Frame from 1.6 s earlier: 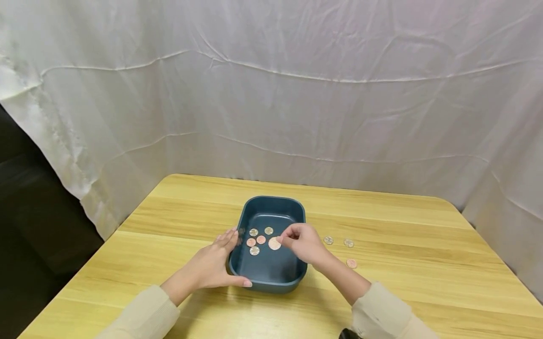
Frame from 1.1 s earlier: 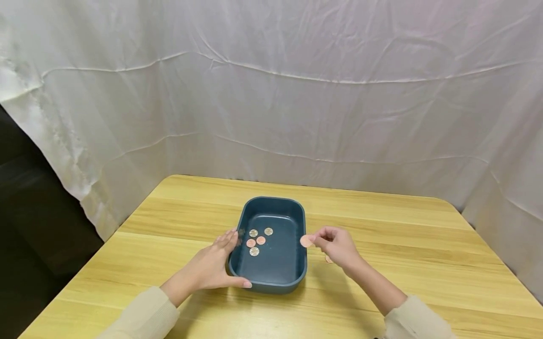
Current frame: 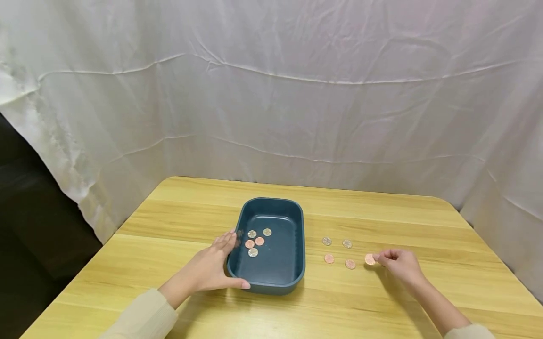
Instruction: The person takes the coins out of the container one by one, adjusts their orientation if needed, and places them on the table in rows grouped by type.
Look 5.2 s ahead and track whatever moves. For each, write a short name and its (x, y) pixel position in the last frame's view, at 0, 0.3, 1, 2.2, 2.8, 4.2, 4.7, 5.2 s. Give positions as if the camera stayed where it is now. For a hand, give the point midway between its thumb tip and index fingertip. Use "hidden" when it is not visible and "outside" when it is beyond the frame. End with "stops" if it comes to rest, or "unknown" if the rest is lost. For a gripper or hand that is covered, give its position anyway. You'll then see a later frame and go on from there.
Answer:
right hand: (379, 261) (382, 266) (381, 262) (320, 227) (288, 222) (260, 240) (262, 241) (267, 245)

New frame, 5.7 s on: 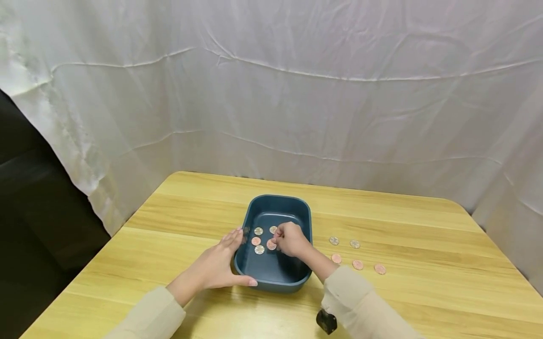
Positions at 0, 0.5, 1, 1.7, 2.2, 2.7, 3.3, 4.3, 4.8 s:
copper coin: (271, 244) (278, 242) (294, 239) (333, 243) (370, 248) (396, 263) hidden (405, 272) (405, 272)
right hand: (277, 242) (283, 239) (299, 238) (338, 242) (373, 249) (402, 265) unknown

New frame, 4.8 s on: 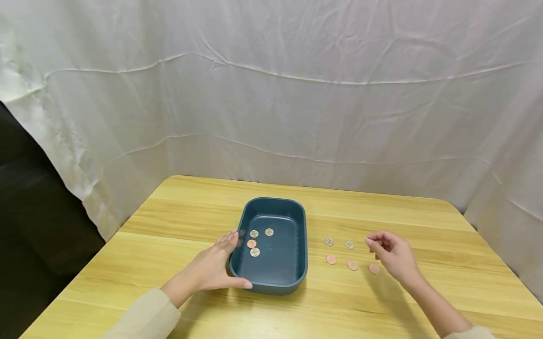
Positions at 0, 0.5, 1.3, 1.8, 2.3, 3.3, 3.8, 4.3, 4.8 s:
copper coin: (251, 244) (251, 244) (251, 244) (251, 244) (251, 244) (256, 244) (257, 240) (273, 237) (306, 242)
right hand: (369, 241) (335, 231) (277, 228) (256, 227) (252, 239) (260, 243) (263, 238) (279, 234) (312, 241)

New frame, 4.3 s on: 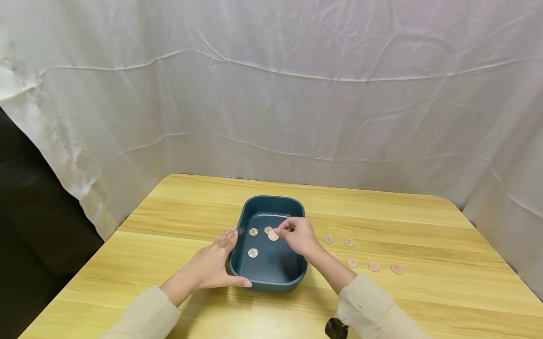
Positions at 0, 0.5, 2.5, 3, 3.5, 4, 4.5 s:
copper coin: (273, 235) (306, 241) (418, 270) stops
right hand: (279, 233) (312, 239) (426, 273) (425, 274) (424, 263) (407, 247) (380, 239)

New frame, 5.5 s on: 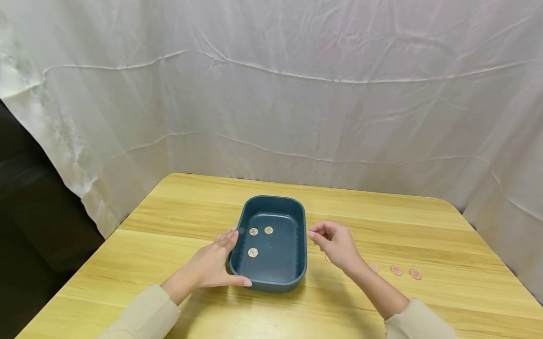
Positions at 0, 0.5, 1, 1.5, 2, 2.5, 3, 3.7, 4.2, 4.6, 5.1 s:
silver coin: (253, 252) (253, 252) (253, 252) (253, 252) (253, 252) (255, 254) (256, 250) (269, 242) (294, 239) (319, 239) (349, 240)
right hand: (311, 235) (269, 233) (253, 239) (254, 251) (256, 254) (259, 252) (260, 248) (275, 240) (300, 236) (326, 237) (356, 240)

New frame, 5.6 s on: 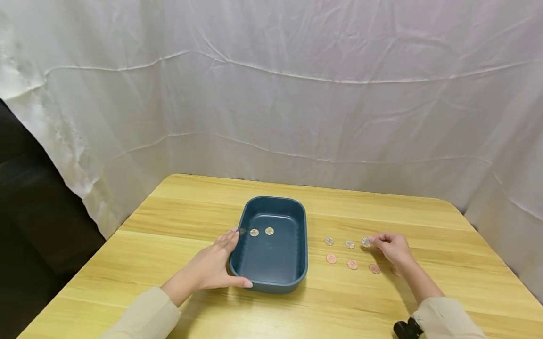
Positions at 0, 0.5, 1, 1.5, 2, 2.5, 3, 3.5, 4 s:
right hand: (373, 241) (376, 246) (376, 247) (376, 240) (362, 233) (339, 233) (303, 231) (279, 226) (270, 221)

